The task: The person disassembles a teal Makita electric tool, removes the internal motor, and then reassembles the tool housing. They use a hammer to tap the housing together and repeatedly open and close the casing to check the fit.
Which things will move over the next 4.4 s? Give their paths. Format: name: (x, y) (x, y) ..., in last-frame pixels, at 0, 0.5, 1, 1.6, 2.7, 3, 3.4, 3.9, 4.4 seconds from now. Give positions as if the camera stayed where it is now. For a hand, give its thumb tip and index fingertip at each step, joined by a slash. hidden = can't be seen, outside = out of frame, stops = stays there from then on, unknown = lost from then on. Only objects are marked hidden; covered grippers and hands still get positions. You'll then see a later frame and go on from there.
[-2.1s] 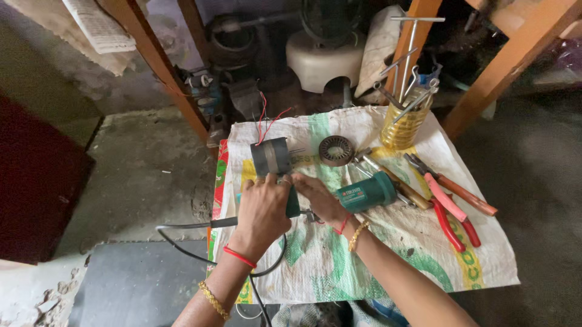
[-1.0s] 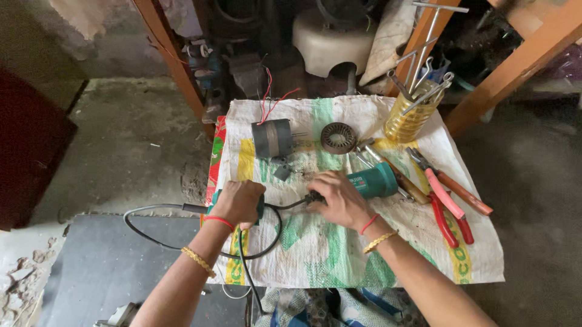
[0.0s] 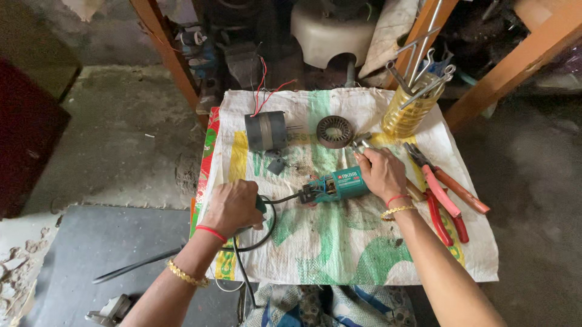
teal power tool body: (346, 184) (346, 184) (346, 183) (345, 185) (357, 179) stops
teal rear housing cover: (242, 210) (232, 215) (237, 212) (234, 206) (233, 200) (232, 196) (232, 197) (243, 190) (243, 174)
black power cord: (136, 265) (135, 269) (144, 241) (134, 237) (146, 232) (145, 230) (154, 223) (162, 213) (168, 212)
left hand: (255, 224)/(246, 207) (254, 211)/(263, 199) (255, 228)/(255, 171) (234, 229)/(242, 188) (236, 219)/(243, 183) (238, 209)/(243, 177) (240, 206)/(253, 176) (255, 198)/(265, 176) (175, 176)/(202, 183)
right hand: (357, 156)/(366, 162) (359, 155)/(367, 162) (351, 160)/(367, 165) (339, 203)/(343, 168) (284, 191)/(289, 195) (285, 190)/(288, 193) (277, 194)/(279, 194) stops

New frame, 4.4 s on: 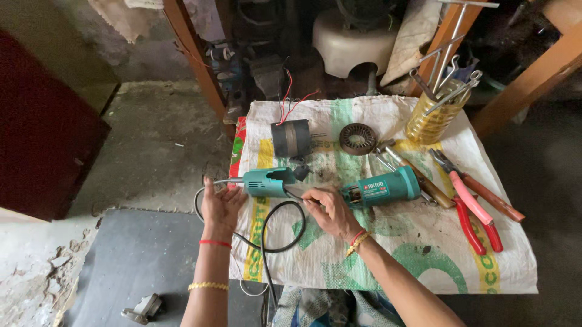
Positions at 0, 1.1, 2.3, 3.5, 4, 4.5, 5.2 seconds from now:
teal power tool body: (382, 189) (381, 188) (371, 192) (378, 202) (377, 196) (370, 199) (375, 202)
teal rear housing cover: (268, 182) (265, 180) (298, 204) (303, 197) (305, 191) (299, 192) (290, 191)
black power cord: (200, 216) (182, 208) (178, 223) (198, 228) stops
left hand: (206, 182)/(229, 189) (180, 174)/(216, 163) (202, 195)/(198, 199) (298, 215)/(298, 179) (305, 212)/(302, 175) (301, 214)/(300, 175) (245, 172)/(234, 180)
right hand: (304, 203)/(306, 201) (294, 212)/(296, 209) (350, 171)/(350, 152) (373, 223)/(374, 187) (372, 218)/(374, 188) (371, 219)/(371, 188) (292, 213)/(300, 185)

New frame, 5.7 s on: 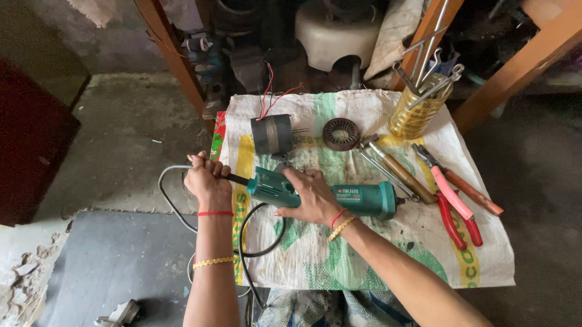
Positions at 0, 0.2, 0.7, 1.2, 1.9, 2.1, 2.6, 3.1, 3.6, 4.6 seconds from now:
teal power tool body: (355, 199) (355, 198) (344, 193) (358, 199) (351, 196) (354, 198) (357, 201) (359, 202) (355, 200) (351, 195)
teal rear housing cover: (275, 188) (276, 192) (277, 187) (295, 185) (292, 185) (292, 187) (294, 190) (297, 190) (298, 191) (287, 185)
black power cord: (177, 214) (172, 213) (181, 226) stops
left hand: (189, 153)/(203, 155) (188, 158)/(201, 161) (277, 206)/(253, 157) (295, 209)/(296, 167) (298, 208)/(293, 170) (299, 207)/(293, 169) (300, 210)/(295, 171) (298, 214)/(300, 174) (299, 216)/(303, 175) (242, 180)/(231, 172)
right hand: (278, 213)/(283, 171) (285, 218)/(287, 178) (347, 220)/(343, 177) (354, 222)/(356, 181) (347, 218)/(347, 179) (336, 218)/(341, 185) (317, 212)/(322, 183) (340, 224)/(346, 183) (338, 222)/(344, 186) (333, 215)/(342, 182)

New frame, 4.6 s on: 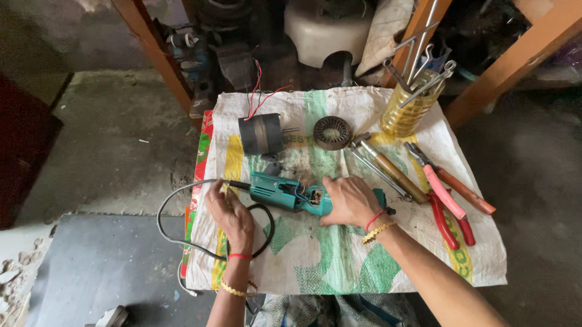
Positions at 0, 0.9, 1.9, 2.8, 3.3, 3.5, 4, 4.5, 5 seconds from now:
teal power tool body: (340, 202) (349, 207) (352, 202) (348, 209) (350, 211) stops
teal rear housing cover: (276, 192) (276, 191) (287, 186) (287, 190) (289, 190) (283, 189) (285, 189) (287, 189) (287, 194)
black power cord: (166, 236) (170, 233) (173, 236) (175, 241) (175, 241) (175, 241) (175, 241) (175, 241) (173, 247)
left hand: (229, 187)/(217, 179) (217, 169)/(222, 181) (243, 164)/(252, 178) (277, 178)/(275, 178) (278, 178)/(277, 175) (255, 178)/(273, 176) (258, 180)/(268, 171) (251, 177)/(270, 171) (231, 174)/(241, 175)
right hand: (323, 222)/(331, 188) (284, 212)/(291, 182) (318, 222)/(325, 180) (331, 224)/(341, 198) (329, 223)/(343, 198) (328, 222)/(343, 196) (300, 223)/(316, 178) (300, 213)/(313, 190) (299, 221)/(310, 187)

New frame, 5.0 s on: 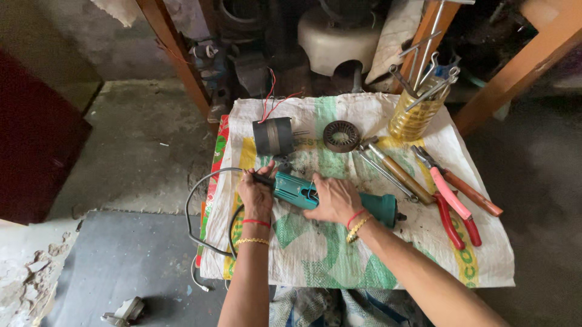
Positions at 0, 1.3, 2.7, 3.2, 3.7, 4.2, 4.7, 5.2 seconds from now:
teal power tool body: (358, 205) (354, 209) (344, 211) (353, 195) (358, 198) (352, 213) (346, 184) (343, 192)
teal rear housing cover: (296, 191) (301, 193) (289, 203) (296, 191) (298, 195) (292, 201) (288, 175) (293, 180)
left hand: (244, 171)/(254, 172) (250, 166)/(254, 167) (259, 187)/(272, 181) (272, 183)/(281, 178) (280, 191)/(284, 180) (259, 187)/(279, 183) (278, 171)/(276, 163) (276, 169)/(278, 160)
right hand: (306, 214)/(317, 182) (333, 230)/(341, 177) (326, 224)/(336, 190) (338, 215)/(344, 179) (340, 209)/(354, 184) (354, 233)/(359, 200) (338, 203)/(351, 168) (339, 212)/(350, 181)

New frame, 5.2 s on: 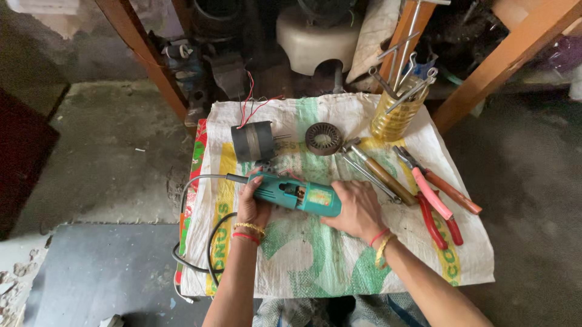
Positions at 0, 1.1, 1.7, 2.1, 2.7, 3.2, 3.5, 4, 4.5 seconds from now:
left hand: (257, 180)/(260, 169) (261, 184)/(267, 182) (266, 188)/(275, 182) (262, 186)/(278, 176) (261, 184)/(268, 175) (265, 185)/(269, 179) stops
right hand: (324, 221)/(334, 189) (326, 221)/(335, 189) (325, 223)/(335, 193) (299, 201)/(302, 172) (301, 191)/(301, 184) (300, 188)/(299, 179) (295, 196)/(295, 179) (280, 200)/(291, 188) (286, 195)/(291, 193)

